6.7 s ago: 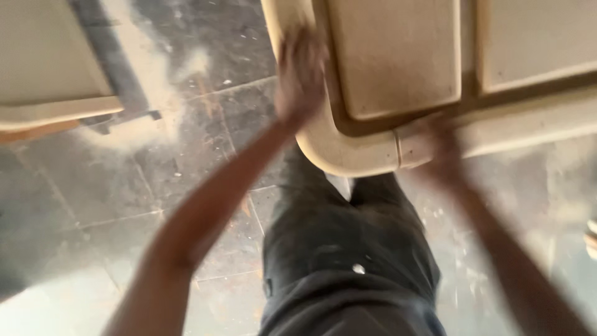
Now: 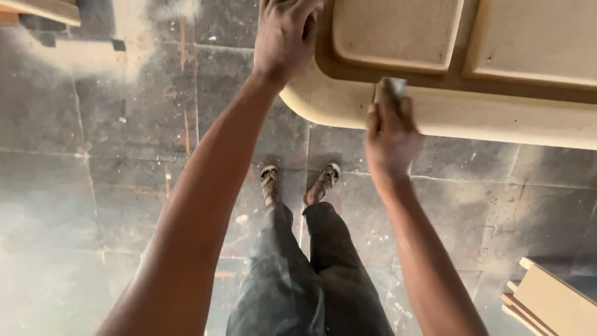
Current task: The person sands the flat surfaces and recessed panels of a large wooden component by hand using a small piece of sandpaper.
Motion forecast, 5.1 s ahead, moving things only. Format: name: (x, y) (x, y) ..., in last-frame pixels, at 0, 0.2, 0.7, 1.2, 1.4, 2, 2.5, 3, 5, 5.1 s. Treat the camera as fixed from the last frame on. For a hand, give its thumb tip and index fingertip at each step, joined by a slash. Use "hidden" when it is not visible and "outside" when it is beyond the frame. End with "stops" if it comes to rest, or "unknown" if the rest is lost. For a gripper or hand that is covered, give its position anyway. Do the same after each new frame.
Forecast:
small dark grey piece of sandpaper: (395, 90) (380, 161) (486, 162) (520, 140) (547, 130) (539, 98) (517, 77) (482, 72) (459, 60) (400, 43)
left hand: (310, 10)/(318, 2) (308, 12)/outside (307, 23)/(324, 3) (456, 76)/(490, 64) (507, 81)/(537, 67) (467, 64)/(484, 53) (510, 21)/(531, 8) (521, 4)/outside (499, 4)/(507, 7) outside
right hand: (380, 112)/(384, 95) (371, 172)/(374, 153) (475, 179)/(497, 159) (516, 153)/(560, 128) (542, 139)/(591, 123) (525, 104)/(578, 89) (493, 51)/(523, 77) (455, 35)/(485, 69) (414, 24)/(439, 64) (371, 8)/(403, 46)

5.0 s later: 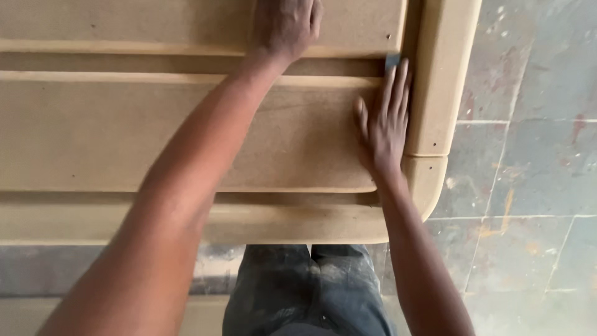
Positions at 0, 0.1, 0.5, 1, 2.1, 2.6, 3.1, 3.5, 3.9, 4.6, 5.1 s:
small dark grey piece of sandpaper: (392, 63) (377, 131) (372, 152) (269, 206) (303, 185) (336, 184) (342, 188) (346, 190) hidden hidden hidden
left hand: (315, 8)/outside (310, 5)/outside (285, 179)/(279, 146) (295, 210)/(262, 190) (335, 182)/(313, 179) (358, 177)/(323, 182) (244, 181)/(202, 194) (378, 185)/(337, 188) (164, 182)/(116, 198) (56, 172)/(19, 196) outside
right hand: (355, 116)/(392, 83) (346, 159)/(380, 127) (374, 178)/(380, 144) (301, 213)/(269, 185) (237, 133)/(211, 127) (245, 128)/(221, 128) (222, 123)/(206, 104) (166, 133)/(165, 106) (131, 144)/(115, 122) (20, 99)/(16, 84) outside

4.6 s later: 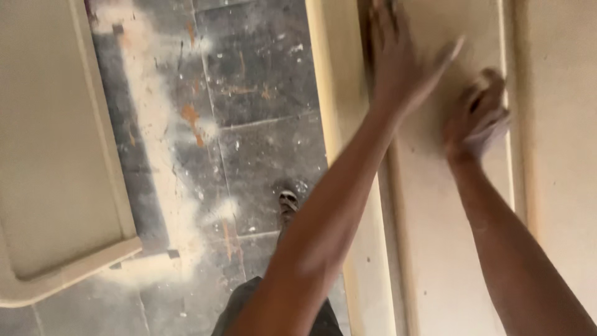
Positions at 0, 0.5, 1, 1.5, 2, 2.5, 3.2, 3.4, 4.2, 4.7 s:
left hand: (403, 100)/(374, 57) outside outside outside outside outside outside outside outside outside
right hand: (483, 82)/(488, 71) outside outside outside outside outside outside outside outside outside

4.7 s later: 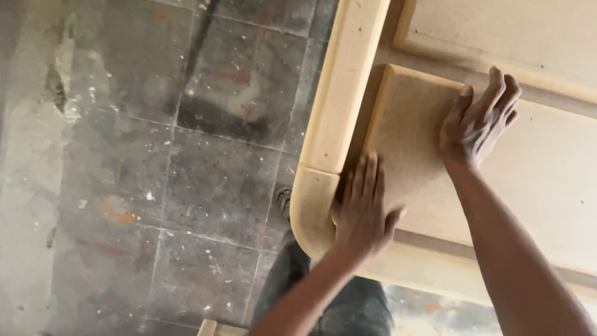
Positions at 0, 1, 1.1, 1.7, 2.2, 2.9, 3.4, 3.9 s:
small dark grey piece of sandpaper: (368, 167) (351, 182) (327, 181) (328, 189) (312, 191) (328, 160) (350, 169) (354, 177)
left hand: (403, 199)/(380, 150) (317, 181)/(354, 187) (310, 192)/(342, 198) (290, 185)/(329, 195) (277, 184)/(319, 200) (314, 161)/(341, 173) (321, 177)/(323, 169) (328, 180)/(329, 177)
right hand: (471, 94)/(493, 73) (402, 184)/(417, 160) (424, 185)/(443, 165) (407, 185)/(430, 168) (402, 186)/(424, 170) (403, 185)/(433, 172) stops

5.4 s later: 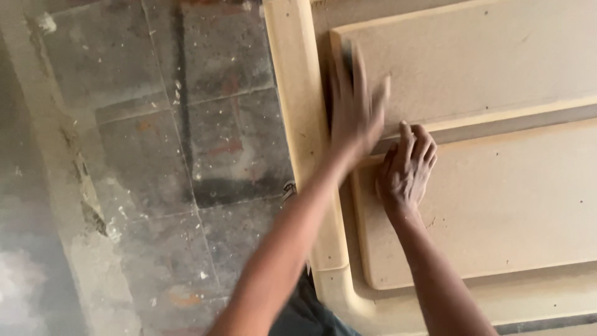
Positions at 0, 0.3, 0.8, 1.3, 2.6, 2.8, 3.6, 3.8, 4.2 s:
small dark grey piece of sandpaper: (347, 56) (352, 91) hidden hidden (494, 147) hidden hidden hidden outside
left hand: (386, 83)/(352, 47) (397, 112)/(357, 74) (406, 106)/(366, 65) (387, 49)/(363, 20) (373, 194)/(373, 180) (372, 189)/(369, 176) (455, 161)/(439, 149) (506, 146)/(500, 134) (524, 141)/(512, 141)
right hand: (393, 147)/(405, 124) (390, 151)/(415, 127) (391, 149)/(423, 126) (400, 144)/(424, 125) (508, 150)/(491, 145) (416, 164)/(406, 151) (565, 121)/(547, 111) (542, 128)/(528, 114) outside

